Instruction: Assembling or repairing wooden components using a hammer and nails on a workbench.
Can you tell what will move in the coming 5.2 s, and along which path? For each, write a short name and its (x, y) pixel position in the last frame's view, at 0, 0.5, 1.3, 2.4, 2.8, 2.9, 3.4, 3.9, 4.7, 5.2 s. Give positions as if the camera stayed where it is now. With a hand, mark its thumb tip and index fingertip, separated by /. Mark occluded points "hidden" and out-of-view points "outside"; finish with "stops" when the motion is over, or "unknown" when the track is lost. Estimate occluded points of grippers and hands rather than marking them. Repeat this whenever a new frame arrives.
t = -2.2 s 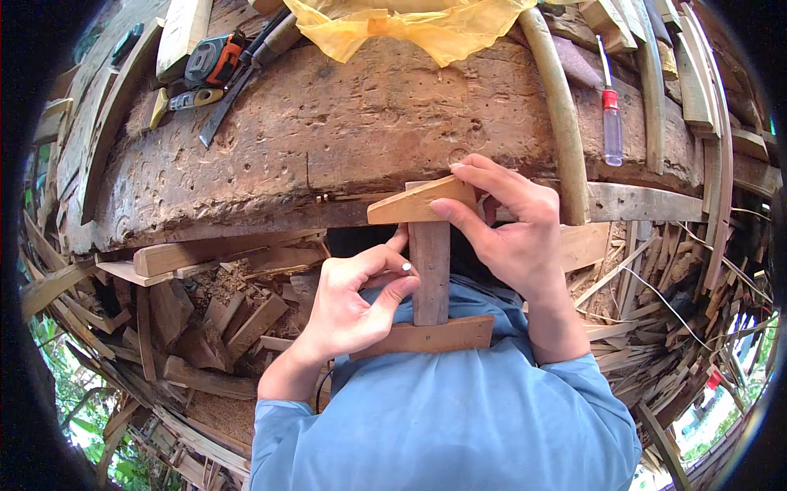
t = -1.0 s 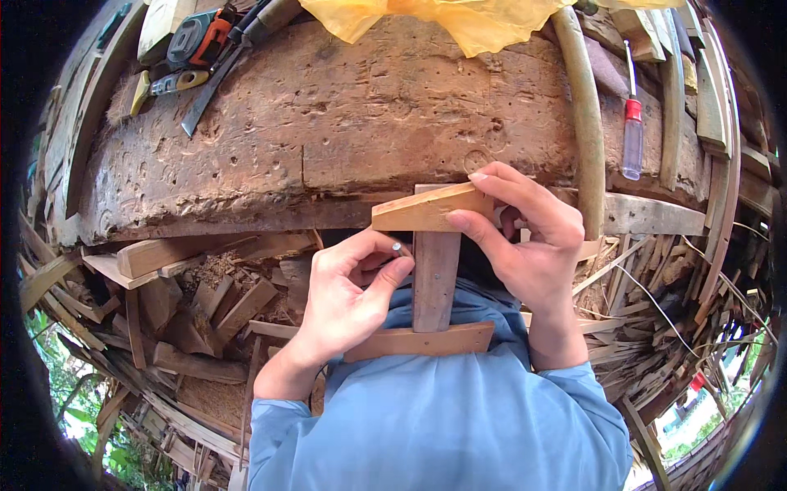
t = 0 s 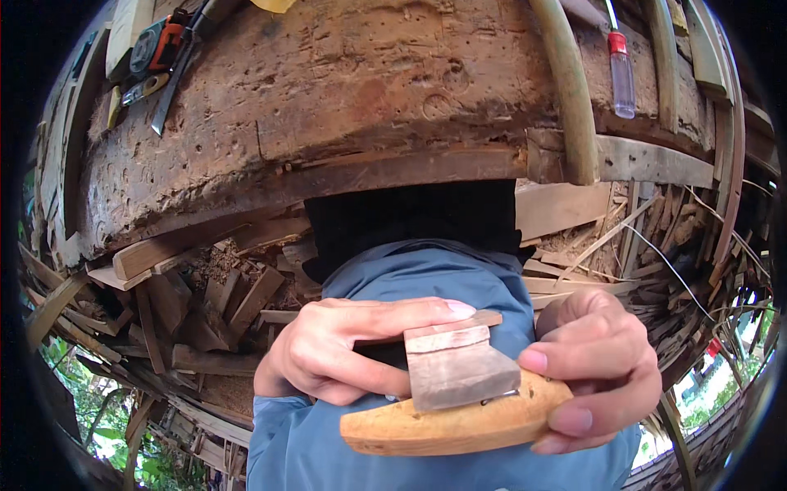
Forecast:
tapered light wooden piece: (455, 423) (465, 429) (420, 167) (422, 162) (419, 161) (416, 163) (415, 170) (423, 168) (436, 166) (437, 167)
T-shaped wooden assembly: (453, 358) (450, 370) (417, 263) stops
steel nail: hidden hidden (392, 259) (398, 245) (400, 244) (398, 244) (399, 246) (379, 178) (388, 157) (392, 161)
left hand: (407, 400)/(407, 372) (383, 392)/(413, 388) (405, 283)/(405, 270) (413, 265)/(414, 262) (414, 264)/(415, 260) (414, 263)/(415, 259) (413, 267)/(414, 261) (393, 187)/(384, 175) (394, 165)/(398, 153) (396, 164)/(401, 151)
right hand: (513, 403)/(533, 413) (548, 427)/(542, 442) (451, 173)/(469, 130) (446, 161)/(453, 127) (448, 160)/(438, 133) (446, 159)/(425, 141) (432, 163)/(424, 159) (444, 163)/(428, 157) (445, 174)/(427, 155) (442, 174)/(427, 154)

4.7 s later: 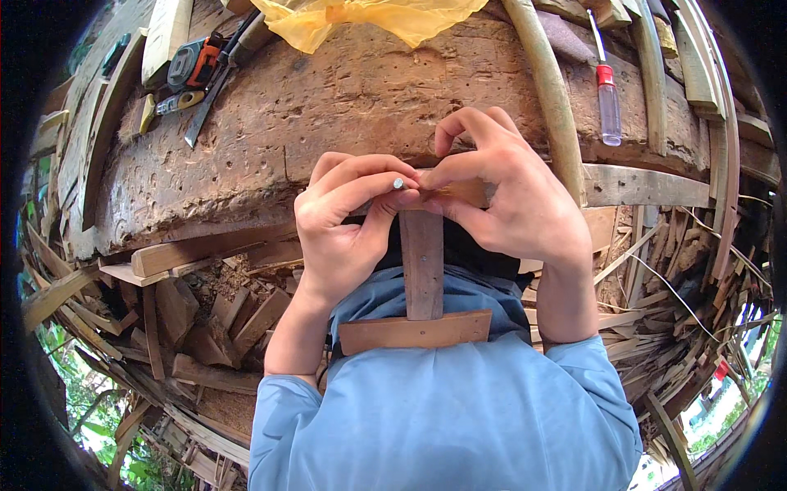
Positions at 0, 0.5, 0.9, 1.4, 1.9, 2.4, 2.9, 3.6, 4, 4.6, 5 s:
claw hammer with wooden handle: (548, 76) (548, 76) (548, 76) (548, 76) (548, 66) (608, 163) (546, 232) (571, 245) (559, 236) (559, 233) (553, 231)
steel nail: (398, 184) (402, 187) (415, 194) (417, 192) (427, 189) (435, 185) (438, 186) stops
left hand: (404, 191)/(407, 181) (406, 190)/(410, 179) (413, 194)/(415, 186) (400, 207)/(410, 183) (406, 190)/(419, 180) (413, 187)/(421, 176) (408, 202)/(424, 174) (409, 202)/(425, 175) (408, 198)/(420, 179) (411, 207)/(422, 177) (412, 207)/(424, 180)
right hand: (448, 200)/(432, 183) (445, 201)/(432, 182) (446, 201)/(433, 185) (451, 196)/(437, 163) (539, 91)/(562, 83) (594, 244)/(579, 240) (551, 291)/(563, 267) (552, 287)/(564, 270) (553, 286)/(563, 266) (560, 291)/(576, 263) (562, 283)/(577, 258)

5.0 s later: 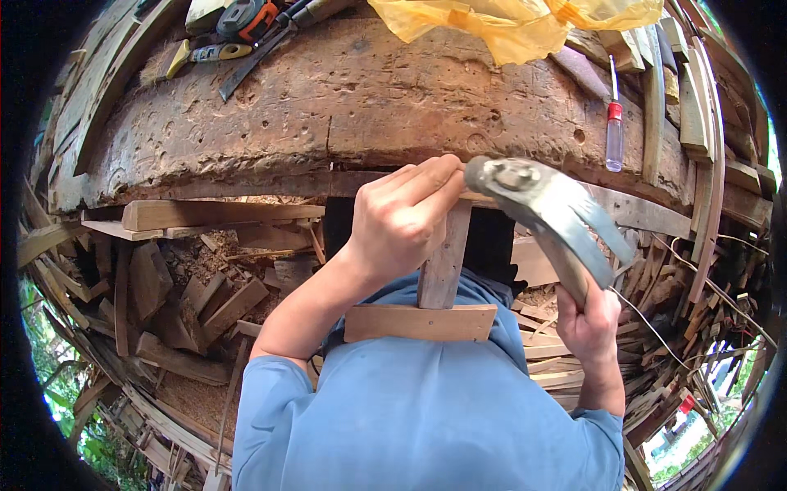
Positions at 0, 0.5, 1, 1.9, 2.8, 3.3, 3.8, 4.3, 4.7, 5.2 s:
claw hammer with wooden handle: (556, 239) (597, 233) (569, 223) (554, 196) (555, 198) (551, 139) (561, 136) (536, 119) (527, 120) (579, 125)
tapered light wooden piece: (467, 195) (469, 185) (464, 185) (476, 188) (463, 184) (464, 182) (473, 187) (456, 183) (450, 183) (460, 194)
steel nail: (468, 186) (471, 188) (459, 187) (459, 187) (459, 187) (459, 187) (459, 187) (459, 187) (451, 189) (466, 224)
left hand: (439, 200)/(457, 175) (450, 193)/(458, 173) (421, 210)/(394, 184) (446, 187)/(426, 189) (426, 182)/(407, 191) (427, 180)/(409, 185) (432, 181)/(411, 184) (432, 184)/(419, 183) (433, 183)/(429, 184) (439, 208)/(439, 193)
right hand: (561, 287)/(576, 265) (567, 289)/(572, 273) (554, 283)/(559, 269) (543, 260)/(545, 248) (550, 264)/(549, 267) (506, 220)/(518, 215) (494, 195)/(511, 187) (478, 190)/(501, 184) (474, 188)/(497, 176) (482, 217)/(516, 195)

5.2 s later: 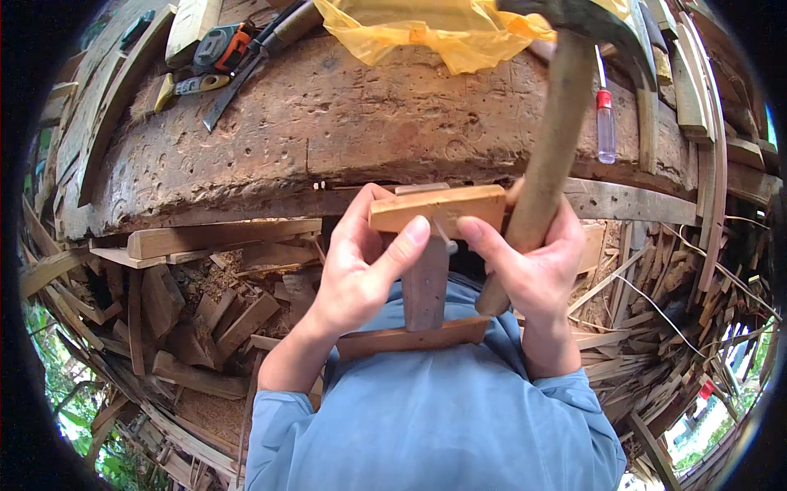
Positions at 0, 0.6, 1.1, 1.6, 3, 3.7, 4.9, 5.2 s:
claw hammer with wooden handle: (558, 123) (699, 240) (675, 277) (660, 248) (520, 142) (516, 147) (511, 141) (506, 139)
tapered light wooden piece: (438, 209) (507, 385) (483, 393) (468, 371) (446, 204) (439, 208) stops
T-shaped wooden assembly: (424, 290) (446, 320) (440, 330) (434, 323) (435, 291) stops
steel nail: (445, 238) (492, 427) (470, 425) (458, 409) (444, 214) (441, 219) (439, 207) (437, 208)
left hand: (416, 225)/(419, 208) (474, 396)/(497, 350) (457, 407)/(462, 358) (453, 404)/(464, 330) (422, 188)/(438, 195) (415, 202)/(424, 206) (441, 215)/(450, 215) (441, 216)/(452, 217)
right hand: (463, 229)/(499, 203) (544, 363)/(600, 293) (513, 387)/(583, 328) (513, 376)/(561, 328) (458, 212)/(491, 187) (457, 215)/(490, 191) (454, 209)/(489, 188) (451, 212)/(484, 187)

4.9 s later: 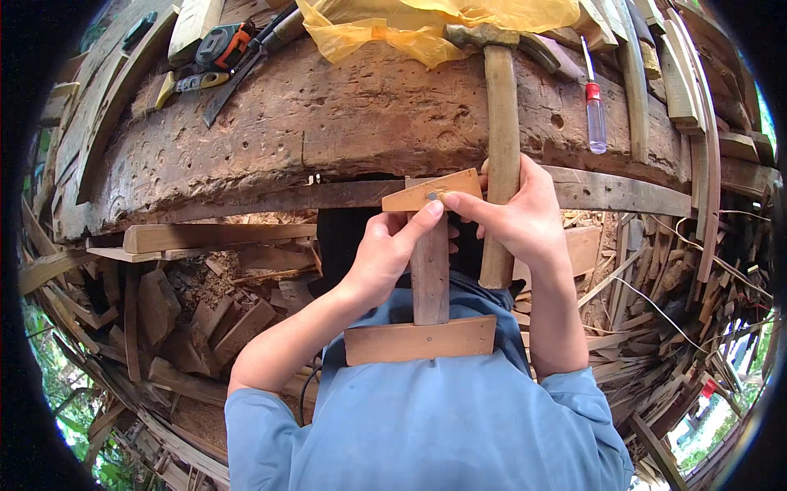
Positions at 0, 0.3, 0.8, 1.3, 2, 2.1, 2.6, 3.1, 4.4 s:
claw hammer with wooden handle: (503, 129) (498, 127) (552, 168) (525, 127) (542, 155) (539, 123) (481, 99) (487, 103) (562, 237)
left hand: (435, 204)/(445, 208) (436, 205)/(447, 209) (439, 204)/(448, 220) (438, 202)/(448, 221) (438, 202)/(447, 222) (439, 201)/(447, 222) (438, 201)/(448, 215) (444, 200)/(451, 216) (449, 201)/(452, 223)
right hand: (448, 197)/(483, 178) (445, 200)/(477, 177) (514, 240)/(521, 217) (483, 185)/(498, 187) (509, 243)/(529, 227) (493, 213)/(518, 201) (453, 185)/(488, 158) (451, 187)/(485, 166) (550, 297)/(569, 266)

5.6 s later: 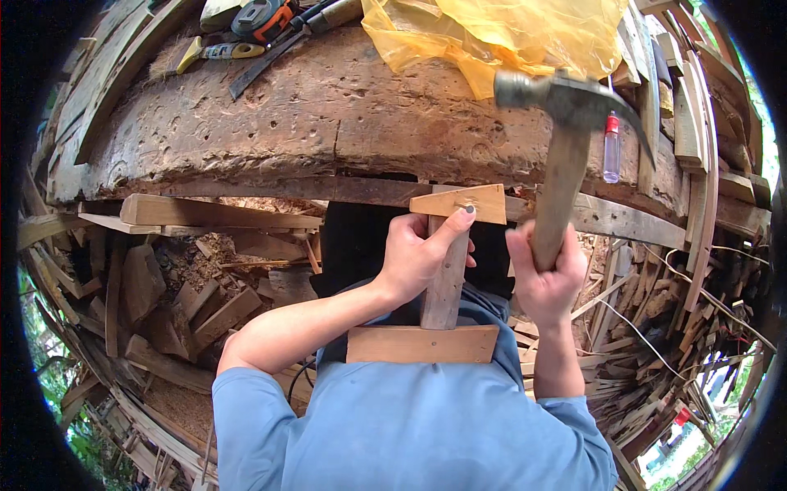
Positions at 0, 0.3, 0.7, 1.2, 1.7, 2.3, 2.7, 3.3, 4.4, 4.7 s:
claw hammer with wooden handle: (566, 166) (529, 133) (517, 126) (511, 124) (549, 165) (564, 248) (559, 258) (583, 263) (572, 265) (579, 262)
left hand: (468, 212)/(464, 231) (463, 212)/(463, 227) (455, 223)/(440, 233) (421, 222)/(432, 189) (417, 218)/(435, 194) (416, 219)/(438, 195) (419, 217)/(439, 194) (420, 220)/(442, 194) (427, 220)/(442, 193) (430, 221)/(442, 195)
right hand: (505, 239)/(527, 226) (482, 211)/(511, 176) (477, 208)/(513, 181) (476, 208)/(515, 178) (524, 235)/(548, 211) (559, 310)/(581, 271) (554, 315)/(562, 283) (560, 317)/(575, 286) (550, 317)/(559, 292) (548, 314)/(556, 284)

